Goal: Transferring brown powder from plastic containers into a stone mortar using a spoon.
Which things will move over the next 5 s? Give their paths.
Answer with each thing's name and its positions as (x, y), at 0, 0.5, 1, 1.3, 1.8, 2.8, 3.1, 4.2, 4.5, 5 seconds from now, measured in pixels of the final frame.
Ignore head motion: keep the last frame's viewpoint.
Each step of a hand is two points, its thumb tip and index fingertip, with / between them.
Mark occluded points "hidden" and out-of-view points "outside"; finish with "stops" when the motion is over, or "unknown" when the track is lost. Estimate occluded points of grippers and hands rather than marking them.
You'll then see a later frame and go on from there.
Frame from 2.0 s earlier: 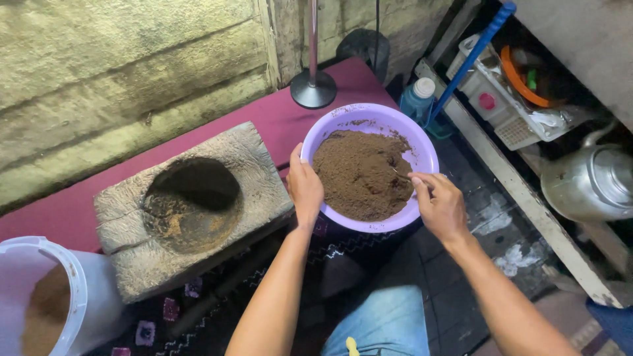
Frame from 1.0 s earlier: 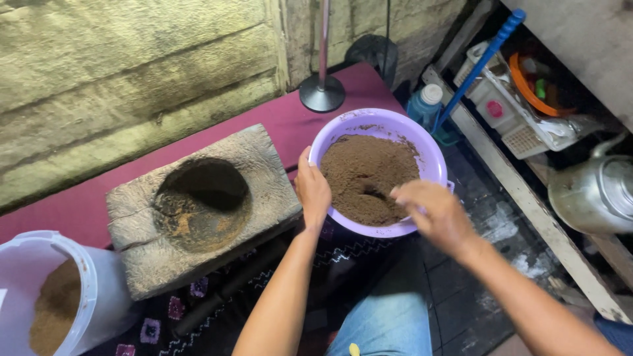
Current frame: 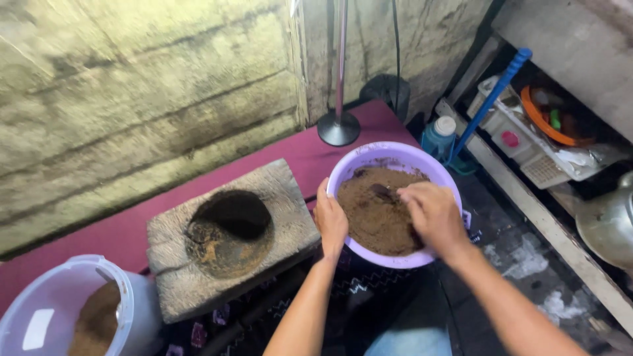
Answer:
metal spoon: (389, 195) (381, 200) (385, 192) (424, 198) (408, 175) (398, 238) (366, 192) (383, 201) (381, 211) (427, 218)
right hand: (403, 197)/(400, 194) (396, 208)/(387, 206) (393, 196)/(390, 194) (438, 204)/(435, 201) (417, 176)/(415, 174) (415, 245)/(409, 240) (381, 198)/(375, 194) (393, 209)/(389, 204) (397, 218)/(392, 213) (437, 220)/(431, 214)

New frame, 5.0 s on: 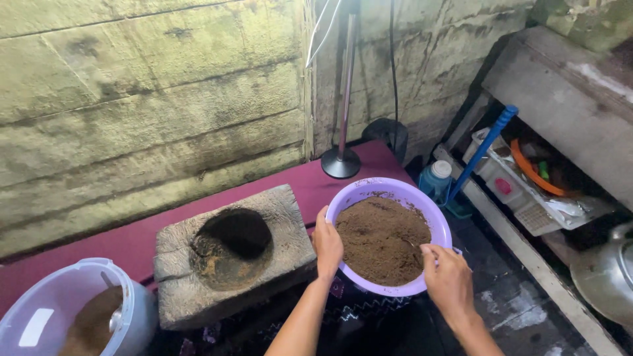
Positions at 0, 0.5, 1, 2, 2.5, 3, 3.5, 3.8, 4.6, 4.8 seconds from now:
metal spoon: (418, 250) (362, 248) (370, 233) (380, 207) (415, 247) (369, 232) (399, 243) (408, 275) (379, 293) (370, 299)
left hand: (324, 222)/(327, 208) (325, 223)/(327, 208) (325, 223)/(327, 206) (327, 222)/(328, 205) (326, 222)/(325, 204) (332, 225)/(330, 207) (348, 232)/(348, 211) (355, 235)/(357, 213) (451, 266)/(434, 250) (358, 326)/(357, 285)
right hand: (427, 252)/(422, 246) (372, 253)/(368, 249) (382, 239)/(379, 237) (387, 214)/(386, 214) (429, 256)/(423, 252) (377, 241)/(373, 239) (415, 253)/(409, 248) (426, 274)/(423, 271) (431, 218)/(410, 186) (443, 229)/(422, 206)

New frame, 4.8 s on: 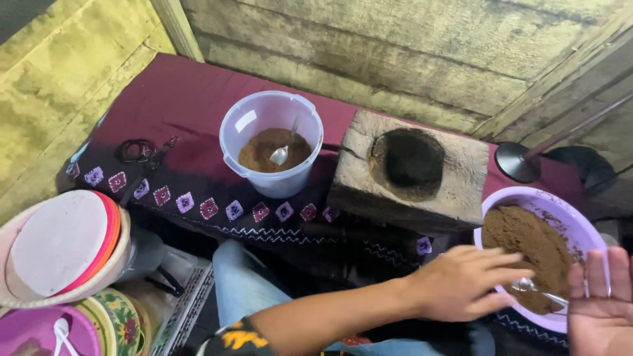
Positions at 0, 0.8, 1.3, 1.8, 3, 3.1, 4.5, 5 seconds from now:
metal spoon: (285, 147) (278, 145) (284, 152) hidden (295, 132) (304, 129) hidden (419, 154)
left hand: (511, 303)/(530, 273) (246, 99)/(247, 85) (246, 97)/(256, 97) (238, 95)/(250, 98) (221, 71)/(234, 71) (235, 71)/(251, 72) (398, 149)/(404, 137) (378, 139)/(396, 124)
right hand: outside (285, 125)/(283, 125) (294, 126)/(300, 128) (298, 136)/(310, 144) (301, 108)/(313, 114) (318, 103)/(326, 113) (443, 173)/(439, 170) (459, 159)/(453, 158)

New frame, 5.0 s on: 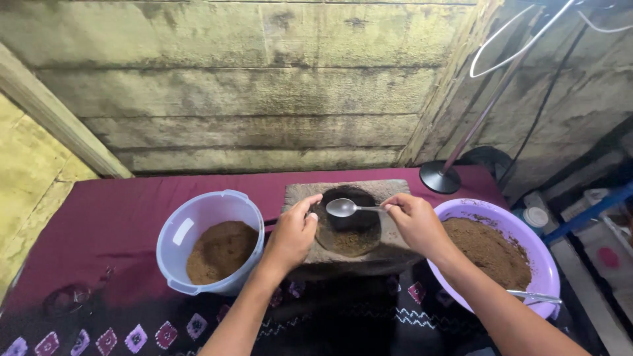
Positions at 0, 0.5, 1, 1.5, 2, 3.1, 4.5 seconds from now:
metal spoon: (356, 208) (235, 231) (223, 255) (220, 242) (223, 230) (356, 203) (218, 239)
left hand: (311, 216)/(322, 196) (191, 231)/(204, 211) (167, 238)/(181, 217) (147, 242)/(160, 221) (156, 230)/(171, 218) (311, 191)/(319, 183) (158, 217)/(172, 208)
right hand: (388, 206)/(383, 206) (263, 223)/(269, 218) (231, 241)/(239, 241) (228, 221)/(239, 225) (241, 211)/(248, 213) (387, 213)/(376, 203) (232, 220)/(238, 221)

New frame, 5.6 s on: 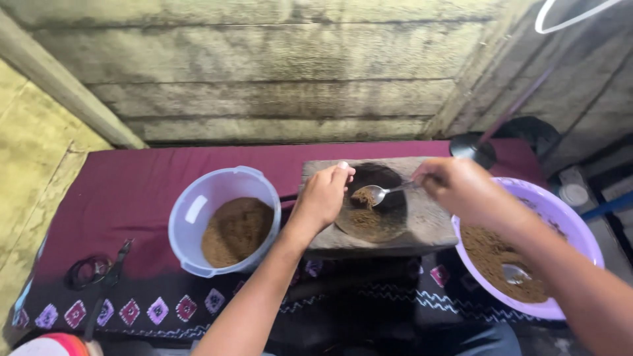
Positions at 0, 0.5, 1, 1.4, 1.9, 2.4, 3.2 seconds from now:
metal spoon: (384, 192) (371, 180) (240, 221) (237, 218) (233, 215) (361, 182) (263, 206)
left hand: (345, 163)/(355, 174) (327, 176)/(338, 166) (209, 202)/(220, 201) (195, 201)/(211, 193) (165, 210)/(182, 200) (308, 173)/(327, 174) (211, 213)/(214, 196)
right hand: (425, 186)/(420, 185) (407, 188)/(404, 184) (251, 203)/(255, 207) (248, 218)/(256, 220) (255, 193)/(260, 199) (401, 163)/(419, 181) (292, 203)/(299, 201)

